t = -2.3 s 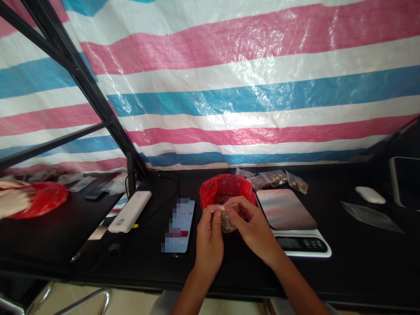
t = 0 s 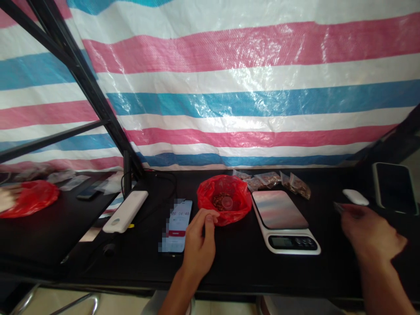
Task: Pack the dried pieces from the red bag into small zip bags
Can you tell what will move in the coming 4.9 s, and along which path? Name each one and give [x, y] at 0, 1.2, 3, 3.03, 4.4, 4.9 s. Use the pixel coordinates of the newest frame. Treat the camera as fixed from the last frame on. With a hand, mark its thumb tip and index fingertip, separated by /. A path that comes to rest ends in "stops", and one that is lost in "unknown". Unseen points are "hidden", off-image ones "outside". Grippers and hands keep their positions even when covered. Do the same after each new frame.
red plastic bag: [224, 199] [224, 199] [224, 199] [224, 199] [228, 207] [228, 207]
small clear zip bag: [341, 208] [212, 218] [214, 228] [214, 227] [210, 214] [208, 213]
small clear plastic cup: [227, 203] [227, 203] [233, 211] [233, 211] [237, 215] [235, 215]
left hand: [209, 214]/[221, 218] [219, 215]/[213, 206] [224, 219]/[207, 219] [224, 219]/[207, 219] [220, 211]/[211, 198] [219, 209]/[210, 198]
right hand: [345, 212]/[342, 209] [242, 210]/[243, 213] [231, 212]/[237, 213] [230, 213]/[236, 215] [235, 219]/[232, 211] [236, 220]/[229, 209]

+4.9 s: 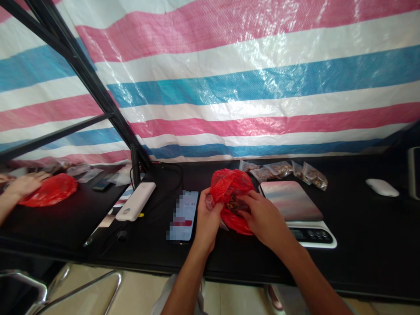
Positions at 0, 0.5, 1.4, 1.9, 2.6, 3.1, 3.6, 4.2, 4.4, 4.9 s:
red plastic bag: [233, 198] [230, 200] [223, 197] [228, 194] stops
small clear zip bag: [211, 204] [209, 205] [205, 204] [221, 207] [228, 210] [223, 208] [223, 208] [220, 214] [219, 212] [202, 208]
small clear plastic cup: [242, 206] [239, 207] [238, 202] [241, 191] [232, 206] [228, 205] [226, 204] [240, 195] [239, 198] [246, 197]
left hand: [225, 200]/[216, 189] [223, 199]/[214, 190] [220, 196]/[201, 183] [232, 207]/[221, 191] [236, 215]/[229, 194] [228, 211]/[222, 196] [231, 210]/[228, 194] [231, 208]/[219, 209] [229, 213]/[220, 207] [214, 197]/[205, 201]
right hand: [242, 210]/[236, 200] [237, 212]/[233, 203] [235, 204]/[232, 196] [240, 196]/[235, 184] [235, 207]/[221, 198] [231, 207]/[221, 199] [236, 205]/[220, 202] [247, 199]/[239, 191] [244, 201]/[236, 191] [244, 198]/[244, 191]

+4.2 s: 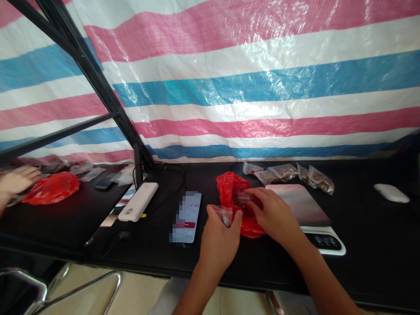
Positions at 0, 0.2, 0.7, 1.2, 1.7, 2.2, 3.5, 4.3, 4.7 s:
small clear zip bag: [224, 216] [223, 214] [206, 210] [210, 210] [205, 206] [208, 206] [211, 208] [207, 209] [205, 209]
small clear plastic cup: [244, 198] [243, 200] [250, 200] [246, 200] [248, 206] [247, 201] [252, 203] [252, 205] [245, 211]
left hand: [236, 211]/[223, 211] [233, 216]/[224, 210] [218, 199]/[209, 203] [227, 209]/[214, 203] [220, 205]/[213, 201] [222, 205]/[215, 199] [227, 208]/[212, 194] unknown
right hand: [251, 201]/[243, 193] [249, 204]/[241, 193] [249, 201]/[248, 193] [250, 207]/[245, 192] [257, 212]/[244, 202] [254, 207]/[242, 197] [261, 209]/[249, 198] [261, 211]/[249, 199] [253, 215]/[239, 205]

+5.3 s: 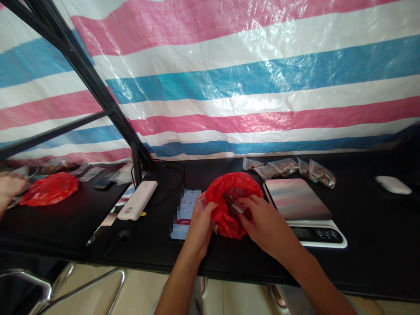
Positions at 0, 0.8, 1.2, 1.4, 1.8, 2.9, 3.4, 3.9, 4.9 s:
red plastic bag: [233, 203] [235, 203] [233, 203] [233, 203] [244, 194] stops
small clear zip bag: [203, 206] [209, 204] [208, 204] [207, 204] [204, 202] [227, 211] [225, 209] [200, 205] [218, 218]
small clear plastic cup: [238, 207] [241, 205] [244, 201] [249, 198] [245, 193] [232, 207] [231, 202] [250, 190] [244, 194]
left hand: [222, 201]/[217, 192] [224, 204]/[220, 194] [222, 203]/[220, 195] [221, 203]/[219, 195] [216, 194]/[205, 186] [238, 209]/[236, 198] [235, 209]/[232, 194] [210, 192]/[209, 192] [230, 216]/[217, 210]
right hand: [242, 212]/[236, 204] [247, 210]/[236, 199] [248, 206]/[240, 197] [253, 203]/[244, 195] [251, 199]/[244, 189] [246, 209]/[222, 197] [247, 206]/[228, 193] [256, 195]/[252, 184] [246, 197]/[247, 192]

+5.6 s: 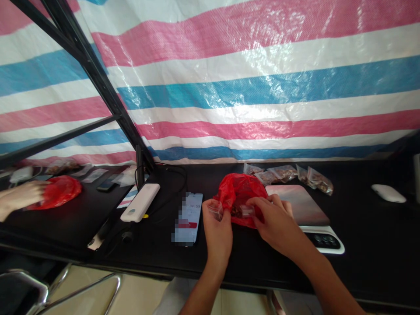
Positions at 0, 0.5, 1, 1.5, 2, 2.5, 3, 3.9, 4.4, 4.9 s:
small clear zip bag: [217, 213] [211, 210] [210, 207] [225, 211] [227, 212] [225, 211] [221, 223] [219, 213] [217, 212] [218, 210]
small clear plastic cup: [247, 211] [243, 212] [241, 207] [238, 198] [231, 207] [243, 193] [245, 201] [246, 209] [242, 210] [244, 199]
left hand: [226, 207]/[219, 203] [225, 205]/[214, 200] [223, 205]/[215, 198] [236, 205]/[230, 206] [235, 209]/[232, 205] [230, 207]/[230, 205] [221, 213]/[219, 215] [226, 214]/[222, 211] [229, 210]/[222, 209] [228, 204]/[224, 204]
right hand: [256, 214]/[246, 207] [253, 216]/[241, 211] [247, 211]/[239, 205] [245, 204]/[238, 192] [249, 210]/[227, 198] [253, 198]/[241, 187] [249, 204]/[244, 195] [254, 211]/[243, 203] [247, 215]/[237, 205] [247, 206]/[240, 196]

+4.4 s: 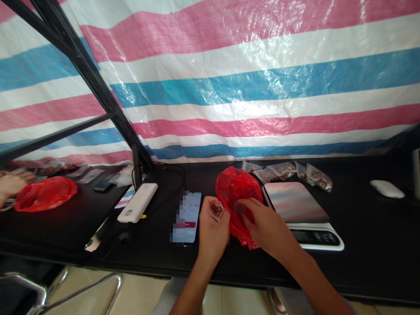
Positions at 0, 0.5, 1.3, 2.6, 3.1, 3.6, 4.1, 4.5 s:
small clear plastic cup: [241, 208] [243, 198] [245, 193] [244, 202] [243, 207] [250, 203] [247, 205] [244, 201]
left hand: [228, 209]/[220, 208] [227, 203]/[223, 203] [228, 204]/[223, 203] [226, 211]/[216, 207] [224, 214]/[218, 212] [224, 218]/[217, 212] [233, 223]/[229, 212] [223, 214]/[217, 205]
right hand: [246, 213]/[235, 204] [246, 204]/[239, 195] [249, 199]/[245, 190] [253, 204]/[242, 195] [255, 209]/[242, 203] [258, 207]/[250, 200] [253, 207]/[245, 201] [254, 205]/[243, 197]

